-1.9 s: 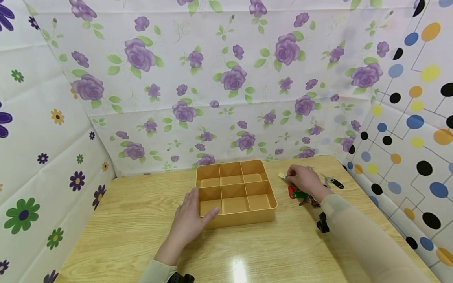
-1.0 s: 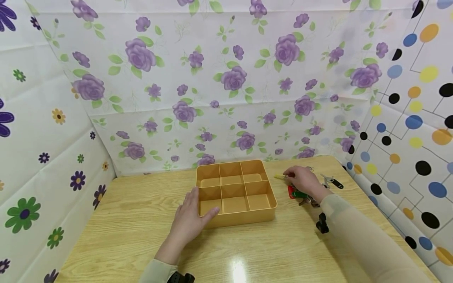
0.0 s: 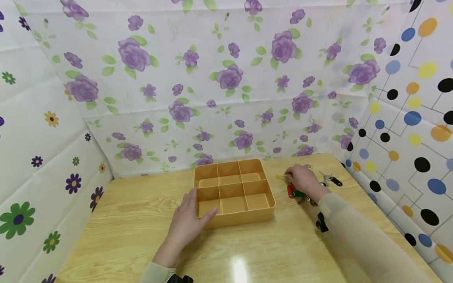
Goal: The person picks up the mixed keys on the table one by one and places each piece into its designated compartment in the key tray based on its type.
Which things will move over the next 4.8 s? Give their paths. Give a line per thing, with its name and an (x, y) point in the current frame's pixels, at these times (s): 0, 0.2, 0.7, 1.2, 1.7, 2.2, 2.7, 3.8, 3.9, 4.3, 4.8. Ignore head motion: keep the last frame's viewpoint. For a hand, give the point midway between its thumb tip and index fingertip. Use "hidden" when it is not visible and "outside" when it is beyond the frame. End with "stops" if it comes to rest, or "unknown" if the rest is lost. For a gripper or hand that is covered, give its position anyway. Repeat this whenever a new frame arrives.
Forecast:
key with yellow tag: (282, 177) (282, 178) (280, 169) (279, 168) (277, 166) (270, 165) (263, 165) (254, 164) stops
right hand: (280, 176) (280, 175) (278, 168) (277, 166) (276, 164) (270, 162) (262, 163) (255, 162) stops

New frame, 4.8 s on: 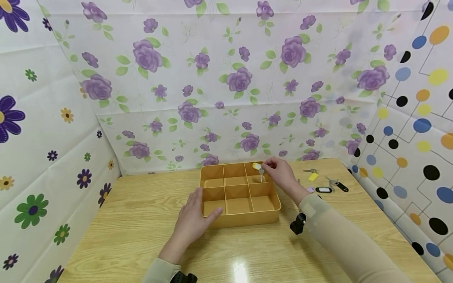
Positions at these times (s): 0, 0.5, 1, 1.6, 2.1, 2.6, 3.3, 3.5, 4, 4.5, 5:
key with yellow tag: (258, 167) (258, 167) (261, 181) stops
right hand: (259, 165) (258, 165) (258, 164) (264, 163) (275, 162) (289, 162) (300, 164) (302, 164) (305, 165) stops

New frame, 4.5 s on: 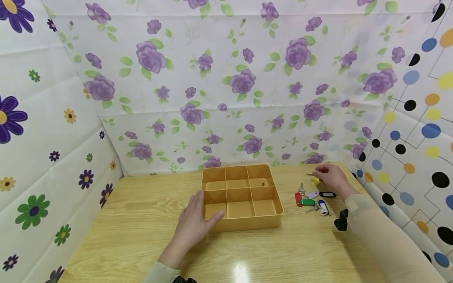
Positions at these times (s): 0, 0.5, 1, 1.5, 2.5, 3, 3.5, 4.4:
right hand: (309, 170) (310, 170) (312, 172) (315, 173) (315, 178) (312, 175) (313, 174) (307, 167)

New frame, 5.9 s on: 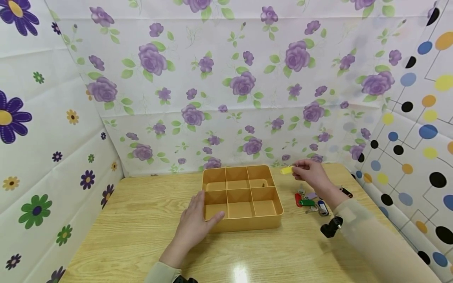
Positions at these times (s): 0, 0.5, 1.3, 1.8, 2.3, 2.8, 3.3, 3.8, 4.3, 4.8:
key with yellow tag: (287, 169) (277, 170) (264, 175) (260, 178) (259, 185) stops
right hand: (288, 166) (279, 167) (265, 170) (261, 172) (260, 172) (266, 170) (276, 172) (286, 174) (298, 181) (300, 188)

